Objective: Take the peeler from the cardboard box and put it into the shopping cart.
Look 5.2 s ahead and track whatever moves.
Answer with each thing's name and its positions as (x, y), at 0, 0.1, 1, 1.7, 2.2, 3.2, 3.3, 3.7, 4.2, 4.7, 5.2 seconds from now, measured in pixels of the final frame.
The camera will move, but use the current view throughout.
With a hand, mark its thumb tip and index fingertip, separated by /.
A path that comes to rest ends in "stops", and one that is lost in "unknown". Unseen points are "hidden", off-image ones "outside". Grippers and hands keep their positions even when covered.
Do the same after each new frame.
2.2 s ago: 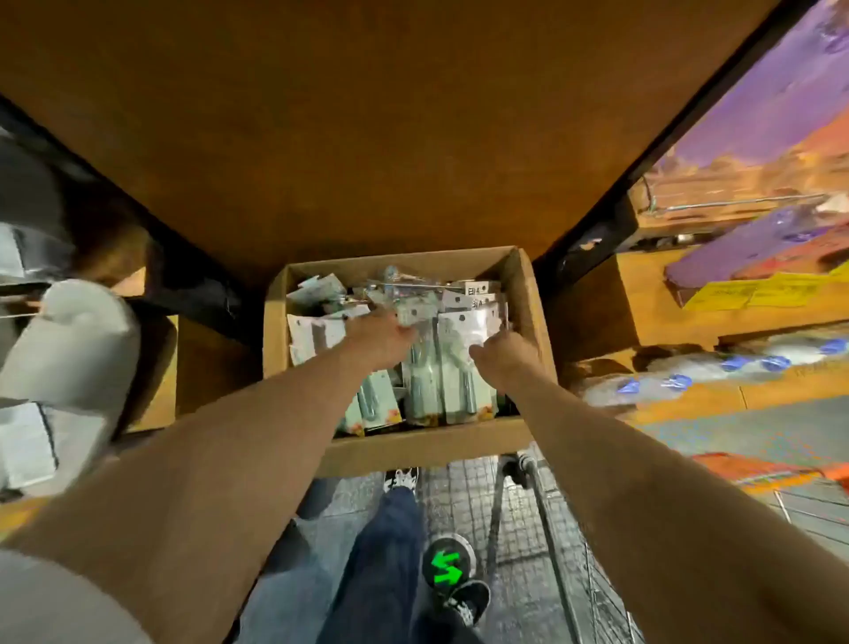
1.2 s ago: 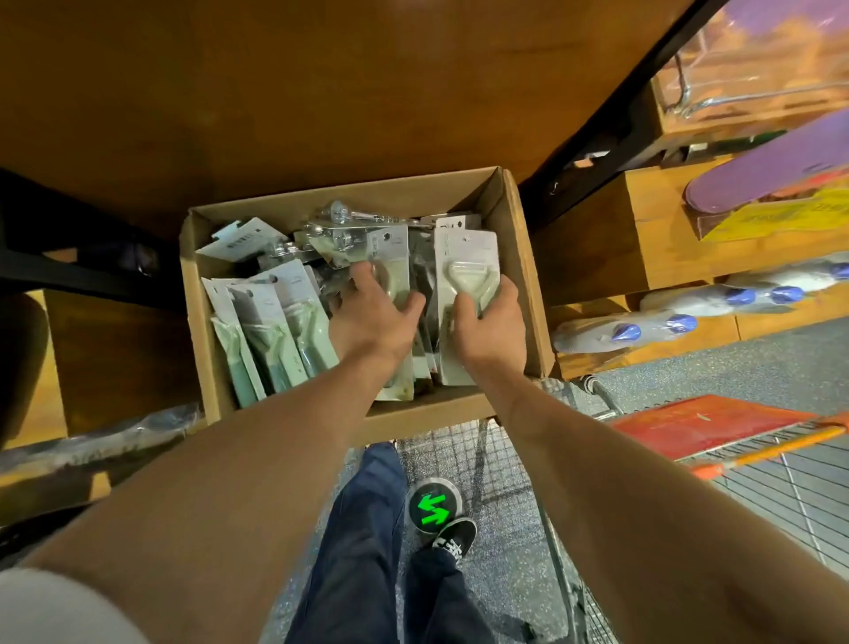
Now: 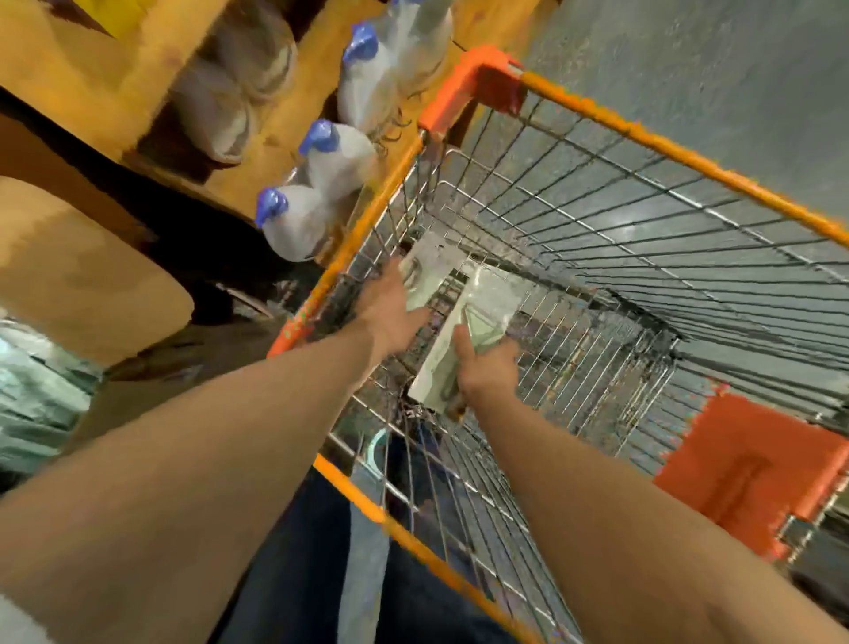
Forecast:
green peeler in blister pack: (419, 281) (414, 277) (306, 348) hidden hidden hidden hidden hidden hidden hidden hidden
green peeler in blister pack: (467, 335) (460, 329) (344, 386) hidden hidden hidden hidden hidden hidden hidden hidden
green peeler in blister pack: hidden hidden hidden outside outside (470, 205) (454, 249) (433, 246) hidden hidden hidden
green peeler in blister pack: hidden hidden hidden outside outside (536, 283) (508, 305) (449, 336) hidden hidden hidden
green peeler in blister pack: hidden hidden hidden hidden hidden hidden hidden hidden hidden (2, 341) outside
left hand: (426, 306)/(390, 257) (422, 301)/(384, 254) (174, 197)/(183, 197) outside outside (510, 239)/(441, 197) (479, 274)/(417, 240) (458, 260)/(427, 227) outside outside outside
right hand: (453, 321)/(491, 345) (453, 324)/(472, 349) (303, 200)/(320, 232) outside/(22, 356) outside (540, 256)/(569, 280) (508, 289)/(538, 316) (494, 283)/(496, 299) outside (3, 364)/(40, 339) outside/(11, 356)

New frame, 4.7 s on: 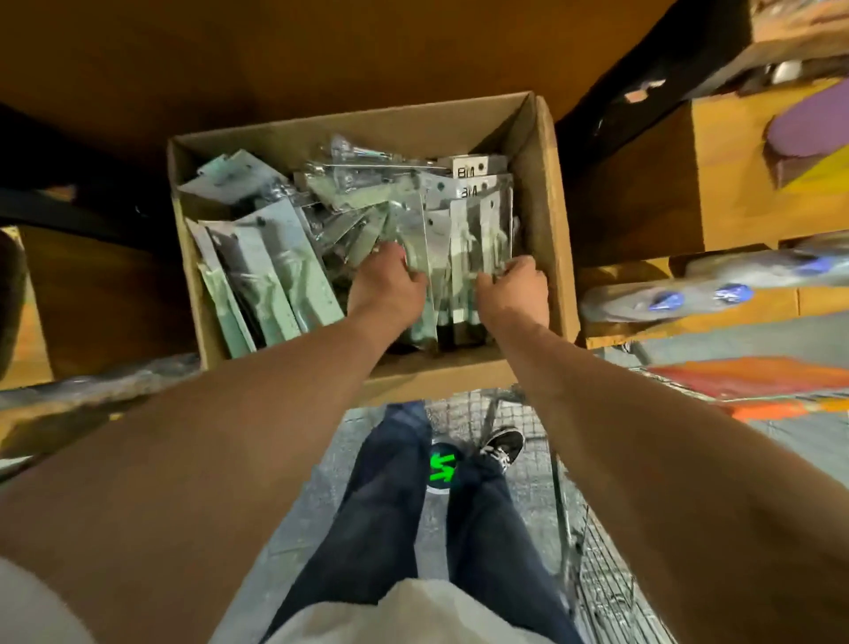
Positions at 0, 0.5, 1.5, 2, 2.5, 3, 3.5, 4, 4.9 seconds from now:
green peeler in blister pack: (414, 259) (411, 255) (458, 206) outside (721, 430) hidden hidden hidden hidden
green peeler in blister pack: (494, 252) (477, 248) (588, 227) outside (683, 499) hidden hidden hidden hidden
green peeler in blister pack: hidden hidden hidden hidden hidden hidden (419, 262) (427, 256) outside
green peeler in blister pack: hidden hidden hidden hidden hidden hidden (462, 263) (472, 250) outside
left hand: (419, 268)/(402, 262) (438, 264)/(398, 249) (501, 214)/(454, 196) outside (746, 499)/(724, 427) outside/(829, 319) (435, 265)/(406, 260) (450, 268)/(405, 254) outside
right hand: (487, 270)/(506, 268) (472, 262)/(488, 266) (591, 225)/(615, 224) outside (728, 522)/(700, 532) outside (497, 279)/(505, 275) (477, 268)/(497, 267) outside

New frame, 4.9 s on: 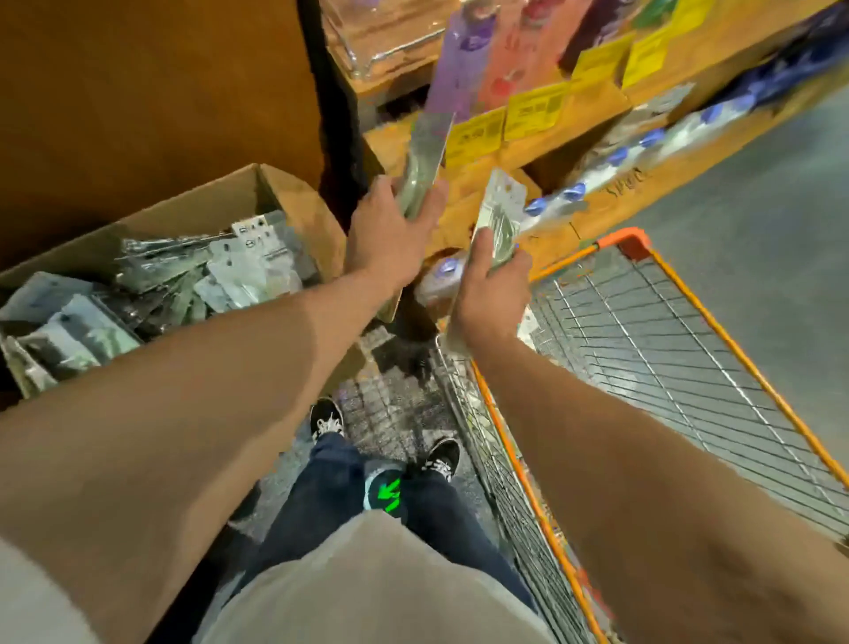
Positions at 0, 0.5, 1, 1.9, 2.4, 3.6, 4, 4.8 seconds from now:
green peeler in blister pack: (417, 193) (542, 338) hidden hidden hidden hidden hidden hidden
green peeler in blister pack: (491, 246) (526, 403) hidden hidden hidden hidden hidden hidden
green peeler in blister pack: hidden hidden hidden (250, 292) (210, 299) (606, 362) (548, 407) hidden
BM peeler on white card: hidden hidden hidden (281, 275) (263, 271) (637, 440) (572, 498) hidden
left hand: (441, 178)/(409, 194) (563, 357)/(522, 323) (513, 255)/(500, 265) (254, 294)/(222, 303) (204, 294)/(196, 291) (636, 379)/(596, 343) (570, 430)/(544, 405) (389, 232)/(378, 234)
right hand: (491, 228)/(495, 252) (552, 387)/(545, 417) (558, 289)/(543, 302) (283, 297)/(302, 290) (252, 285)/(278, 282) (648, 426)/(644, 437) (576, 488)/(577, 514) (453, 260)/(448, 273)

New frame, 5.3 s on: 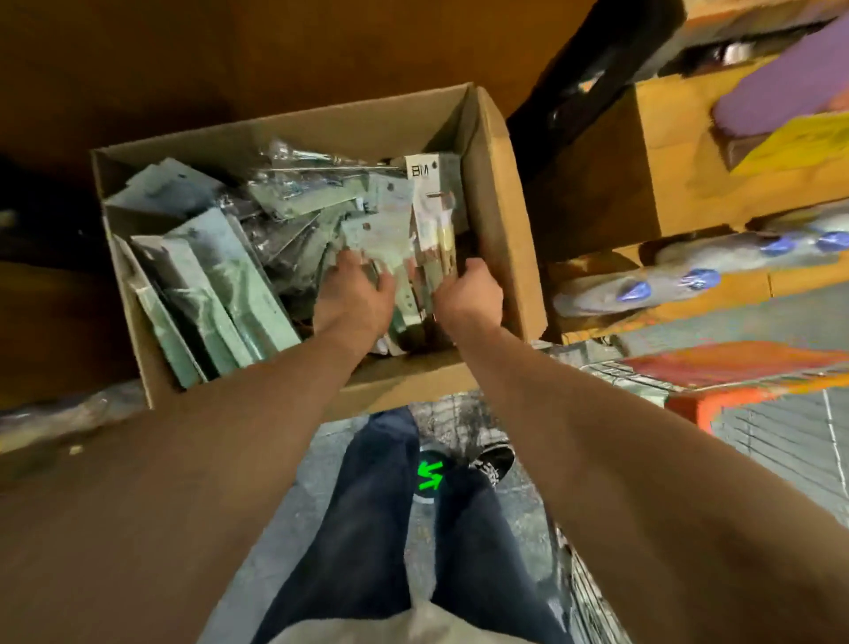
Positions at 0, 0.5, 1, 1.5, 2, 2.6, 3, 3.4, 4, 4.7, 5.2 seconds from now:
green peeler in blister pack: (378, 266) (389, 266) (350, 227) (847, 350) (751, 519) hidden hidden hidden hidden hidden hidden
BM peeler with yellow handle: (432, 236) (428, 230) (445, 224) outside (744, 632) outside stops
green peeler in blister pack: hidden hidden hidden hidden hidden hidden hidden (389, 247) (395, 242) (381, 241) (463, 218)
BM peeler with pink handle: hidden hidden hidden hidden hidden hidden hidden (426, 252) (426, 252) (423, 249) (589, 294)
left hand: (386, 265)/(360, 264) (412, 259)/(361, 251) (367, 174)/(293, 145) outside (766, 546)/(750, 494) (835, 517)/(823, 463) (674, 251)/(652, 233) (392, 266)/(370, 261) (417, 256)/(369, 241) (412, 242)/(364, 237) (494, 207)/(457, 220)
right hand: (457, 275)/(463, 265) (434, 251)/(449, 253) (430, 212)/(471, 200) outside (734, 606)/(728, 623) (824, 563)/(785, 551) (796, 300)/(738, 336) (451, 269)/(453, 270) (427, 260)/(462, 248) (434, 264)/(439, 245) (572, 234)/(618, 238)

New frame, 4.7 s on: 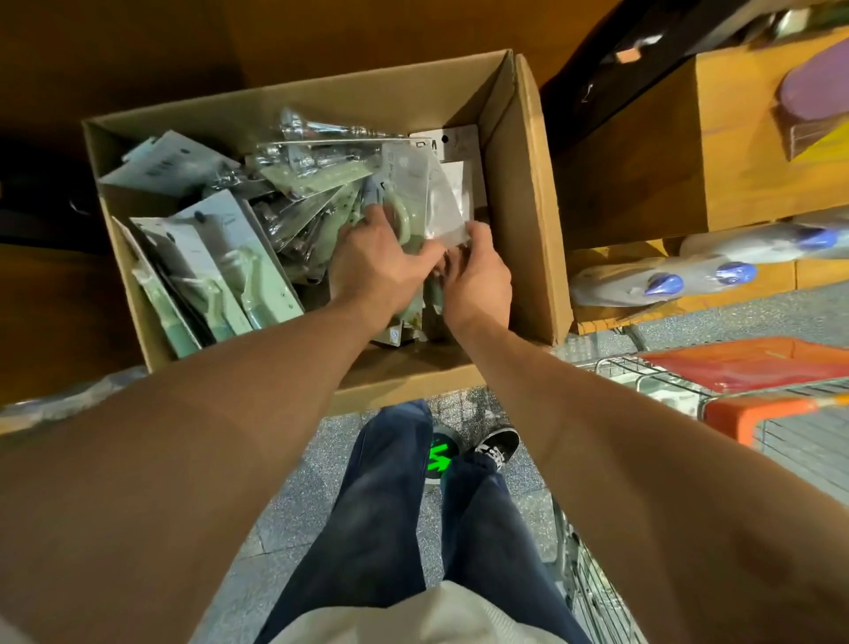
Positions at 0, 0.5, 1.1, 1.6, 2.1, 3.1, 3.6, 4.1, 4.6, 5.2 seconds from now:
green peeler in blister pack: (402, 228) (507, 214) outside (709, 504) hidden hidden hidden hidden hidden hidden
BM peeler with pink handle: (448, 239) (603, 266) (810, 603) (660, 579) (617, 577) stops
metal peeler on pale green card: hidden hidden hidden hidden hidden (341, 157) (341, 157) (365, 157) (372, 166) (685, 190)
BM peeler with pale handle: hidden hidden hidden hidden hidden (435, 245) (443, 247) (443, 264) (454, 280) (704, 380)
left hand: (437, 231)/(384, 224) (546, 204)/(499, 215) outside (735, 547)/(705, 477) outside (385, 262)/(365, 225) (374, 174)/(373, 135) (329, 166)/(335, 127) (344, 187)/(333, 157) (750, 170)/(591, 200)
right hand: (457, 255)/(464, 234) (635, 237)/(672, 237) outside/(834, 617) (712, 594)/(694, 621) outside (417, 263)/(471, 240) (426, 240)/(482, 227) (438, 232)/(483, 241) (444, 242)/(489, 266) (761, 345)/(729, 348)

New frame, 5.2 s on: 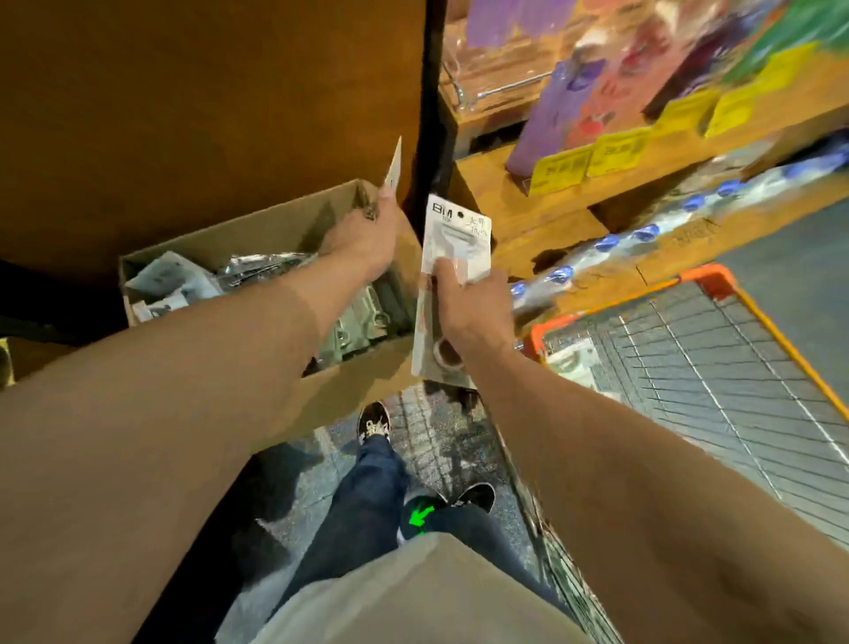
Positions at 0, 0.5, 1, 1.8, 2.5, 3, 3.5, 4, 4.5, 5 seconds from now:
metal peeler on pale green card: (385, 199) (702, 388) (615, 452) hidden hidden hidden hidden hidden hidden hidden
BM peeler with pale handle: (451, 289) (690, 498) (625, 548) hidden hidden hidden hidden hidden (656, 526) (656, 526)
metal peeler on pale green card: hidden hidden hidden hidden (258, 252) (273, 259) (280, 257) (311, 230) (645, 335) (592, 377)
metal peeler on pale green card: (314, 271) (314, 271) (314, 271) (314, 271) (320, 267) (342, 268) (344, 277) (379, 245) (652, 419) (586, 424)
left hand: (385, 182)/(368, 220) (721, 408)/(660, 392) (640, 475)/(601, 435) (454, 264)/(447, 270) (264, 260)/(265, 249) (257, 271)/(255, 255) (282, 269)/(258, 248) (340, 212)/(315, 239) (679, 372)/(606, 321) (607, 396)/(581, 353)
right hand: (442, 253)/(472, 277) (728, 493)/(727, 516) (665, 552)/(676, 573) (519, 270)/(518, 275) (312, 258)/(344, 281) (323, 263)/(363, 270) (314, 271)/(362, 279) (341, 237)/(368, 240) (664, 397)/(667, 428) (614, 423)/(616, 444)

